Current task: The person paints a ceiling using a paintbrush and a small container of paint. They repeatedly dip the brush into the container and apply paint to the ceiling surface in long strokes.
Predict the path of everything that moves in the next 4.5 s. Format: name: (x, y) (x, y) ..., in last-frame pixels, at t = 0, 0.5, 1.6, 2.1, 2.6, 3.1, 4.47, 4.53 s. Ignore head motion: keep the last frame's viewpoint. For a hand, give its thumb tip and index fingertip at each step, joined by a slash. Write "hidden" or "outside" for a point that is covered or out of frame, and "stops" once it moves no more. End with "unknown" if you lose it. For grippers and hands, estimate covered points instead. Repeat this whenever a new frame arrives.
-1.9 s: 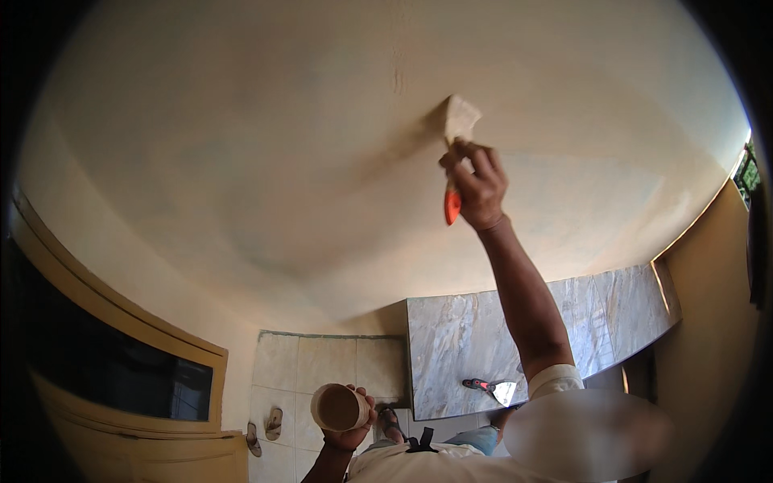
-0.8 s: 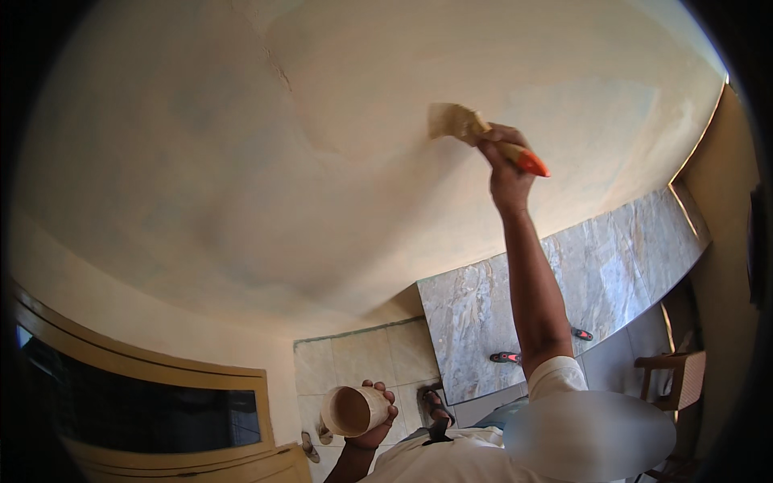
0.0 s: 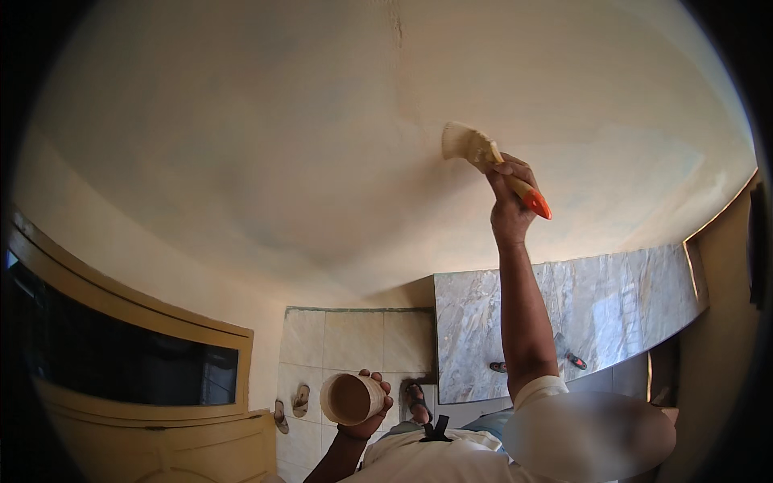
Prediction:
wooden paintbrush with orange tip: (498, 164) (501, 173) (509, 191) (594, 187) (526, 245) (543, 332) (612, 175) (617, 171)
small beige paint cup: (351, 398) (355, 401) (373, 395) (370, 399) (379, 393) (398, 376) (374, 393) (379, 390)
left hand: (341, 386)/(364, 373) (342, 386)/(368, 372) (362, 378)/(391, 367) (360, 383)/(388, 372) (368, 380)/(395, 369) (377, 368)/(405, 354) (365, 374)/(390, 363) (371, 372)/(397, 361)
right hand: (491, 170)/(498, 169) (497, 177)/(504, 175) (507, 194)/(513, 189) (582, 182)/(587, 181) (526, 246)/(532, 245) (580, 330)/(559, 324) (623, 182)/(618, 173) (628, 176)/(623, 167)

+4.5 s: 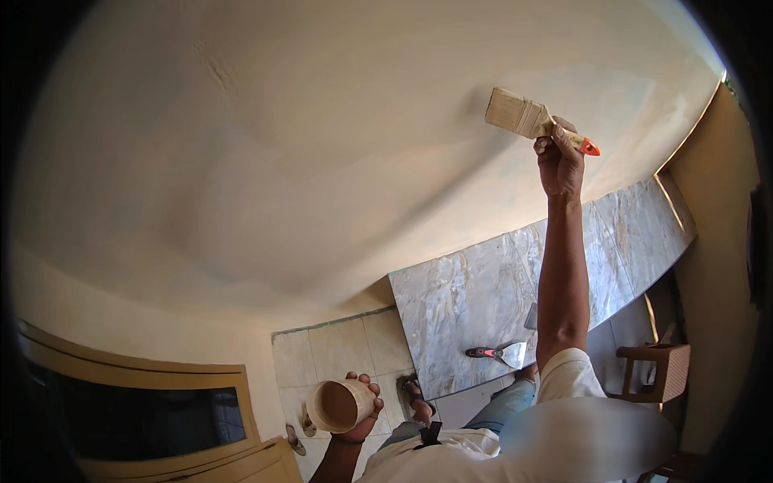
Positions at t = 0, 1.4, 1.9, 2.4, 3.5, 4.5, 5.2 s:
wooden paintbrush with orange tip: (543, 123) (533, 127) (516, 100) (555, 101) (569, 116) (615, 91) (580, 118)
small beige paint cup: (339, 406) (383, 392) (364, 393) (370, 390) (399, 386) (381, 400) (362, 409)
left hand: (328, 390)/(351, 375) (367, 379)/(394, 360) (349, 379)/(376, 362) (357, 376)/(383, 358) (391, 374)/(415, 357) (368, 387)/(393, 370) (348, 398)/(372, 380)
right hand: (558, 125)/(551, 117) (570, 113)/(548, 126) (529, 97)/(522, 91) (569, 100)/(561, 94) (565, 110)/(569, 113) (612, 89)/(613, 87) (575, 114)/(576, 110)

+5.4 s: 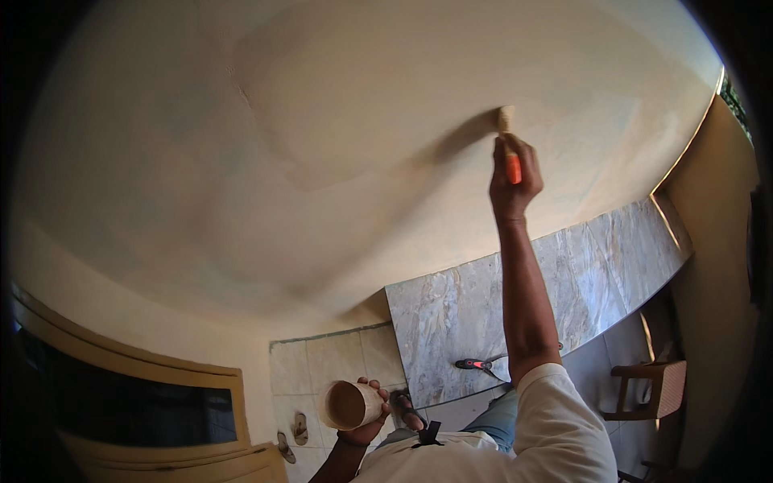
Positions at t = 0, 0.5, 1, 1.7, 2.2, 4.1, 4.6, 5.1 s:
wooden paintbrush with orange tip: (508, 142) (580, 143) (360, 203) (314, 227) (434, 324) (370, 382) (352, 382) (357, 377)
small beige paint cup: (350, 405) (359, 401) (360, 398) (333, 405) (334, 388) (371, 379) stops
left hand: (337, 395)/(361, 380) (351, 387)/(374, 374) (346, 385)/(370, 372) (317, 398)/(341, 382) (311, 383)/(334, 367) (337, 360)/(357, 353) stops
right hand: (498, 146)/(504, 138) (574, 141)/(577, 137) (366, 202)/(365, 195) (321, 229)/(317, 223) (453, 321)/(455, 311) (368, 383)/(372, 374) (347, 385)/(346, 377) (352, 377)/(354, 367)

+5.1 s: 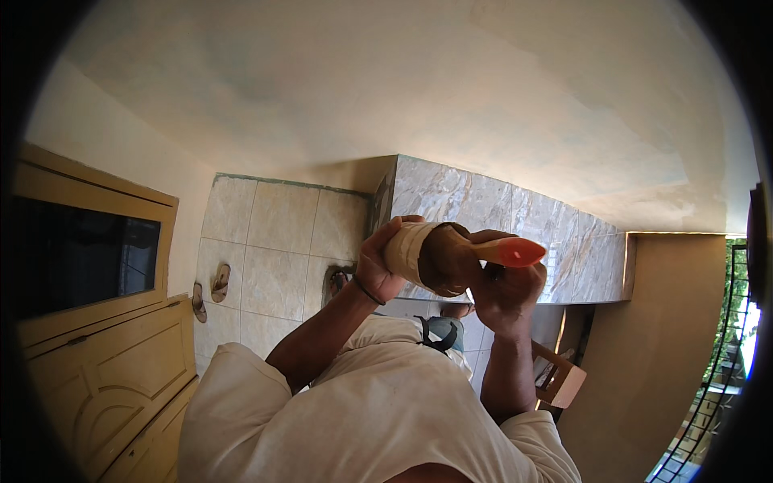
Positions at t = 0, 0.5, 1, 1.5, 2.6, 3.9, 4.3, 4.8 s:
wooden paintbrush with orange tip: (472, 254) (519, 270) (557, 284) (577, 268) (578, 131) (667, 186) (638, 133) (639, 133)
small beige paint cup: (428, 256) (431, 255) (469, 256) (510, 245) (427, 263) (441, 264) (436, 261) (435, 272)
left hand: (393, 219)/(419, 219) (403, 219)/(430, 222) (451, 218)/(477, 228) (499, 215)/(520, 222) (426, 239)/(447, 238) (439, 230)/(465, 237) (432, 229)/(458, 234) (428, 237)/(459, 243)
right hand: (463, 252)/(472, 240) (514, 273)/(527, 264) (546, 279)/(562, 279) (589, 273)/(584, 270) (564, 134)/(579, 131) (667, 178)/(670, 181) (629, 131)/(641, 132) (631, 131)/(640, 130)

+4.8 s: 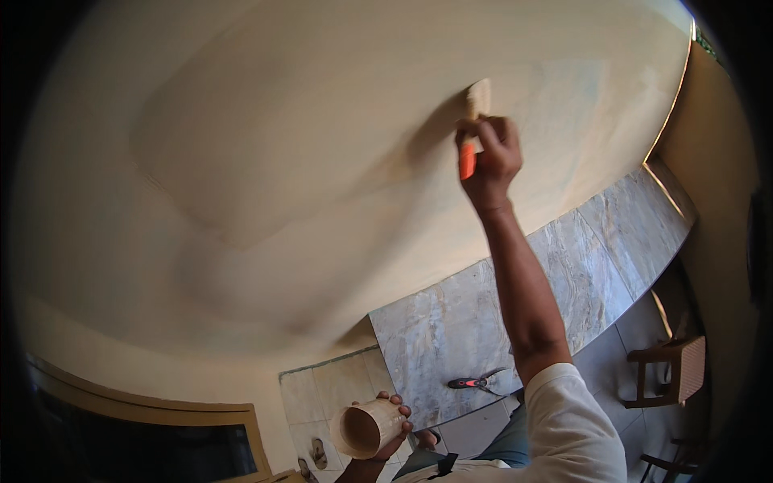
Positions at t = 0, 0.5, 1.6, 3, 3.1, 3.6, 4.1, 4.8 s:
wooden paintbrush with orange tip: (471, 124) (490, 173) (279, 273) (287, 301) (313, 252) (399, 217) (599, 135) (595, 124)
small beige paint cup: (366, 429) (344, 435) (299, 449) (305, 446) (303, 446) (331, 444) (403, 429) (439, 404)
left hand: (352, 404)/(381, 396) (331, 412)/(355, 404) (287, 429)/(305, 423) (293, 429)/(308, 419) (289, 428)/(306, 419) (324, 426)/(342, 415) (391, 402)/(422, 393) (423, 374)/(457, 365)
right hand: (464, 133)/(463, 123) (479, 175)/(489, 168) (280, 283)/(270, 278) (294, 307)/(282, 308) (314, 261)/(309, 258) (393, 224)/(390, 223) (593, 131)/(598, 131) (592, 124)/(595, 121)

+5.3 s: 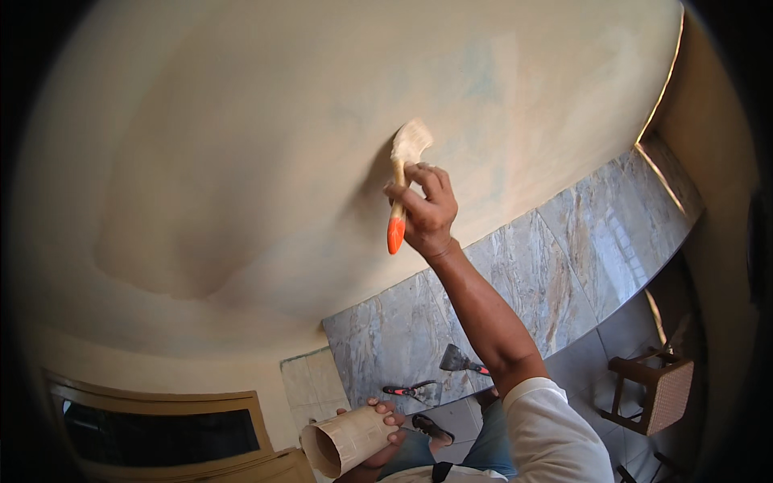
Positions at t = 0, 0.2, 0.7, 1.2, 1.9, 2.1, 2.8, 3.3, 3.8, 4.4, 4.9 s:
wooden paintbrush with orange tip: (401, 182) (410, 191) (539, 116) (556, 115) (530, 177) (483, 208) (349, 439) (315, 463) (326, 440) (337, 441) (365, 427)
small beige paint cup: (345, 441) (345, 450) (342, 442) (419, 447) (378, 460) (370, 459) (360, 410) (378, 399) (378, 409) (383, 408) (387, 405)
left hand: (335, 411)/(367, 403) (332, 418)/(364, 410) (329, 412)/(360, 406) (401, 413)/(439, 400) (358, 430)/(392, 418) (350, 430)/(382, 418) (335, 405)/(351, 390) (340, 386)/(361, 373) (336, 391)/(355, 381) (340, 391)/(358, 381) (345, 390)/(368, 378)
right hand: (394, 198)/(392, 188) (402, 205)/(404, 200) (524, 115)/(530, 113) (548, 116)/(553, 114) (519, 175)/(524, 173) (474, 213)/(482, 213) (349, 448)/(369, 428) (318, 463)/(308, 456) (326, 441)/(319, 438) (333, 440)/(330, 430) (359, 430)/(370, 410)

